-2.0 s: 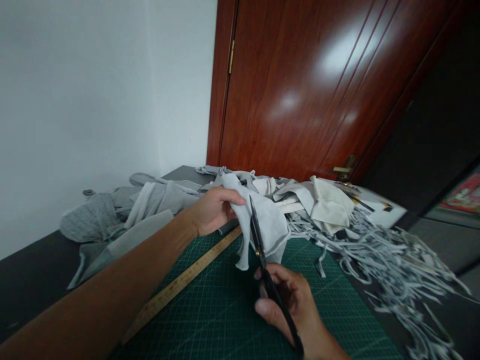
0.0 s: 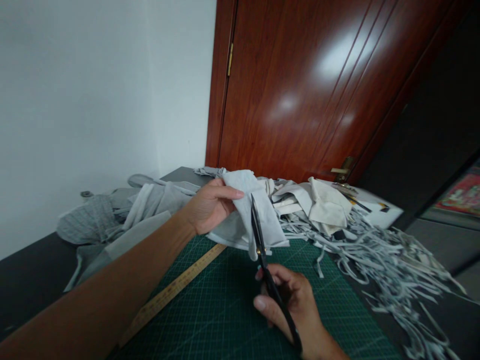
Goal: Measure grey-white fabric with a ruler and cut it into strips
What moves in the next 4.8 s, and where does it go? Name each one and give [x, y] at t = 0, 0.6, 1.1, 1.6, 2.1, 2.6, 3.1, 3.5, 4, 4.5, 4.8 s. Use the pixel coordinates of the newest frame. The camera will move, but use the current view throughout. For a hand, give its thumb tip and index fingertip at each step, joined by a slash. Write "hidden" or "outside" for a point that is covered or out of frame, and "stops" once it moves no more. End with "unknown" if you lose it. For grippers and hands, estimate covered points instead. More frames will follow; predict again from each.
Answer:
black tailor's scissors: [264, 266] [263, 265] [263, 264] [263, 263] [264, 262] [266, 261] [268, 257] [334, 227] [346, 224] [327, 227] [318, 234]
light grey fabric piece: [249, 215] [254, 219] [256, 222] [255, 227] [254, 228] [254, 234] [251, 244] [264, 247] [274, 262] [279, 235] [281, 221]
left hand: [245, 196]/[249, 187] [247, 206]/[255, 195] [249, 210]/[259, 198] [253, 214]/[260, 204] [254, 219]/[258, 210] [259, 226]/[261, 218] [257, 227]/[259, 217] [264, 220]/[253, 221] [289, 239]/[271, 232] unknown
right hand: [250, 303]/[254, 288] [251, 308]/[253, 284] [247, 302]/[254, 288] [253, 302]/[255, 286] [255, 302]/[255, 286] [258, 297]/[256, 283] [250, 292]/[255, 280] [321, 245]/[313, 242] [328, 230]/[325, 235] [311, 233]/[312, 241] [306, 232]/[301, 245]

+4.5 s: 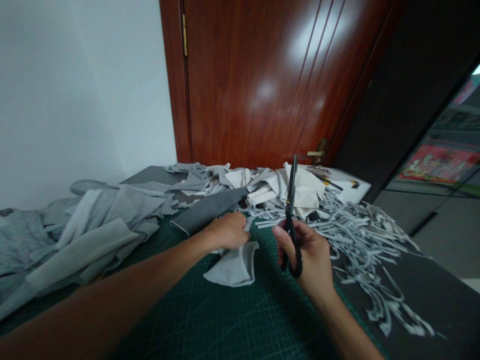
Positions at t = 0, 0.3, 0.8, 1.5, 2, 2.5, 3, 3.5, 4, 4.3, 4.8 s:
black tailor's scissors: [289, 216] [283, 223] [281, 221] [284, 219] [282, 218] [278, 214] [264, 223] [241, 244] [235, 253] [231, 254] [231, 256]
light grey fabric piece: [242, 231] [245, 215] [239, 216] [238, 229] [241, 246] [238, 233] [221, 207] [192, 178] [174, 173] [178, 176] [192, 176]
right hand: [271, 224]/[277, 232] [268, 224]/[269, 237] [255, 231]/[265, 231] [264, 226]/[272, 226] [259, 233]/[270, 227] [253, 235]/[267, 222] [240, 245]/[254, 237] [226, 274]/[231, 259] [215, 294]/[224, 269] [207, 300]/[224, 281] [204, 307]/[219, 274]

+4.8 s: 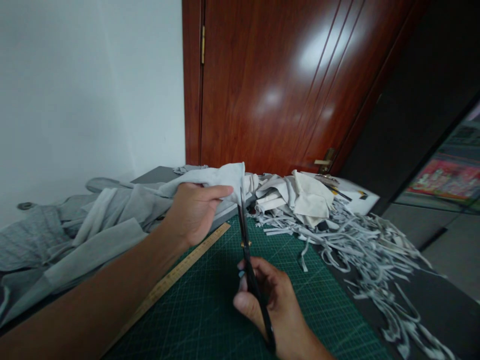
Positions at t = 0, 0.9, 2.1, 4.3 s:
black tailor's scissors: [248, 262] [254, 256] [258, 255] [259, 253]
light grey fabric piece: [216, 180] [211, 179] [213, 184] [216, 196]
left hand: [242, 188]/[232, 173] [236, 190]/[229, 199] [240, 191]/[237, 195] [246, 204]/[244, 215]
right hand: [224, 313]/[235, 279] [239, 296]/[242, 271] [240, 288]/[247, 276] [237, 292]/[249, 273]

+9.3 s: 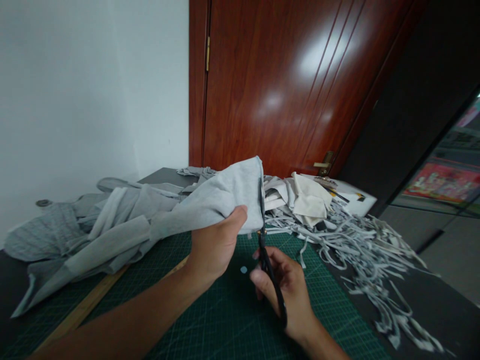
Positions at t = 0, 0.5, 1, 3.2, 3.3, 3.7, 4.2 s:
black tailor's scissors: [263, 246] [263, 245] [263, 245] [270, 245] [271, 245] [273, 244] [261, 245]
light grey fabric piece: hidden hidden [222, 201] [228, 217] [228, 216] [232, 221] [226, 242]

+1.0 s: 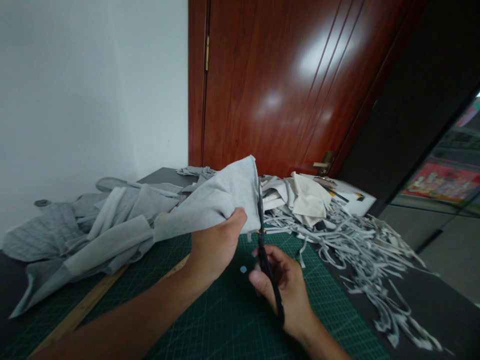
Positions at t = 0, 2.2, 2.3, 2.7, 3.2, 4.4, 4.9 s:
black tailor's scissors: [263, 245] [269, 245] [270, 245] [272, 244] [261, 245] [243, 265] [243, 268]
light grey fabric piece: [221, 201] [227, 216] [227, 216] [231, 221] [226, 242] [188, 236] [190, 241]
left hand: [239, 207]/[229, 219] [257, 225]/[248, 245] [257, 225]/[251, 247] [256, 228]/[254, 251] [192, 337]/[229, 294] [200, 205]/[215, 206] [211, 209]/[215, 202]
right hand: [243, 274]/[251, 262] [247, 267]/[256, 263] [247, 266]/[256, 261] [250, 263]/[256, 258] [242, 275]/[251, 268] [244, 326]/[241, 298] [242, 324]/[242, 296]

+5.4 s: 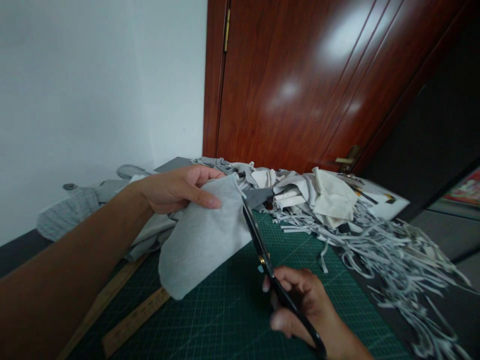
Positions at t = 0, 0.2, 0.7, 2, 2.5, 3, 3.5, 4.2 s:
light grey fabric piece: [205, 235] [195, 237] [208, 227] [205, 250] [216, 246] [219, 232] [210, 249] [208, 255]
left hand: [224, 208]/[230, 197] [224, 193]/[236, 177] [221, 204]/[229, 192] [254, 190]/[240, 160] [256, 190]/[241, 160] [250, 192]/[243, 158] [249, 195]/[240, 158] [250, 202]/[243, 162]
right hand: [266, 330]/[264, 300] [266, 330]/[266, 301] [264, 328]/[267, 303] [269, 328]/[263, 282] [265, 320]/[264, 285] [255, 319]/[267, 296] [254, 317]/[266, 293] [254, 312]/[266, 298]

